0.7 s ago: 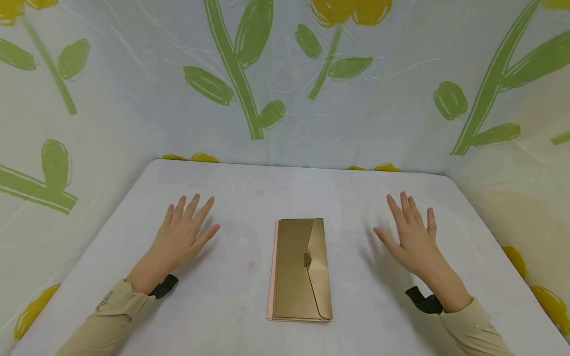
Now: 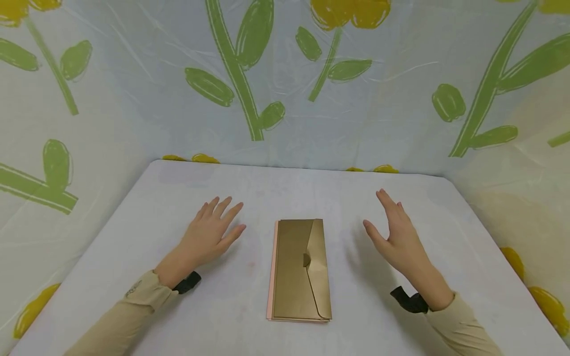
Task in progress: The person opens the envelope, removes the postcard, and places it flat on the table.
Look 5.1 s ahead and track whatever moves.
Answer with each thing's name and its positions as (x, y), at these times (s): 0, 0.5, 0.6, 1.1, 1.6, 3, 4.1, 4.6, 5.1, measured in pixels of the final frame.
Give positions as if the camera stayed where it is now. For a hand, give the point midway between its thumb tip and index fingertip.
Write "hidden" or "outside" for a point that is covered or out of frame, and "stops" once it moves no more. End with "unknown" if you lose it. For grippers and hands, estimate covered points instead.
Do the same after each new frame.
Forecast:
left hand: (243, 218) (278, 237) (289, 244) (305, 269) (304, 272) unknown
right hand: (374, 209) (341, 230) (330, 239) (313, 258) (312, 266) (310, 268) (327, 247) (335, 246) (334, 253)

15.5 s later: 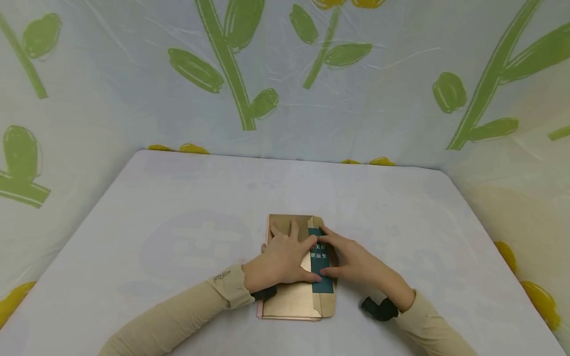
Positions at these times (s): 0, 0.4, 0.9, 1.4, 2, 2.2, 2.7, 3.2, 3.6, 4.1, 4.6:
dark teal postcard with white text: (316, 260) (317, 261) (317, 260) (319, 260) (321, 261) (323, 261) (329, 262) stops
right hand: (319, 257) (319, 258) (322, 259) (324, 257) (324, 260) (326, 260) (333, 260) (328, 262) (332, 263) (334, 255) (338, 250)

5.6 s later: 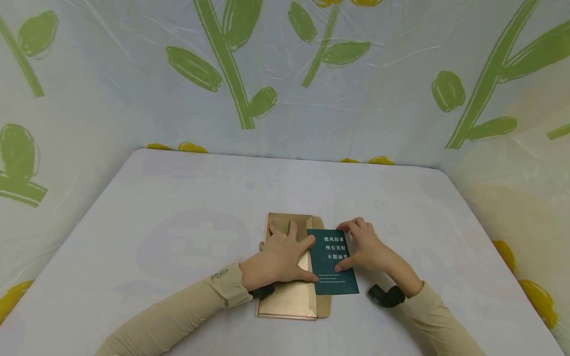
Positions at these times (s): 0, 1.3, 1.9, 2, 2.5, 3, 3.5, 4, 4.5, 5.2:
dark teal postcard with white text: (332, 261) (334, 263) (339, 260) (344, 259) (353, 256) (361, 255) (367, 253) stops
left hand: (316, 261) (317, 260) (318, 258) (318, 258) (318, 259) (317, 258) (318, 259) (319, 257) (310, 282) (310, 293)
right hand: (338, 250) (340, 250) (345, 242) (349, 241) (359, 239) (368, 238) (373, 238) (361, 236) (351, 264) (354, 262)

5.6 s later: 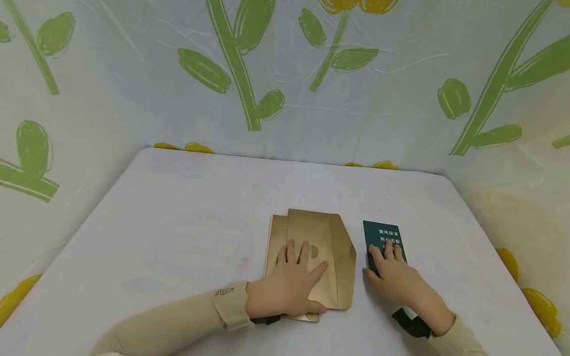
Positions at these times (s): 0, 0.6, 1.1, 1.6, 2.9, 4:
gold envelope: (310, 258) (334, 252) (343, 251) (352, 233) (367, 212) (380, 205)
dark teal postcard with white text: (385, 249) (404, 242) (407, 240) (419, 226) (429, 208) (437, 201)
left hand: (330, 289) (354, 282) (354, 321) (367, 295) (371, 277) (383, 254)
right hand: (369, 260) (389, 254) (391, 261) (408, 245) (423, 230) (433, 227)

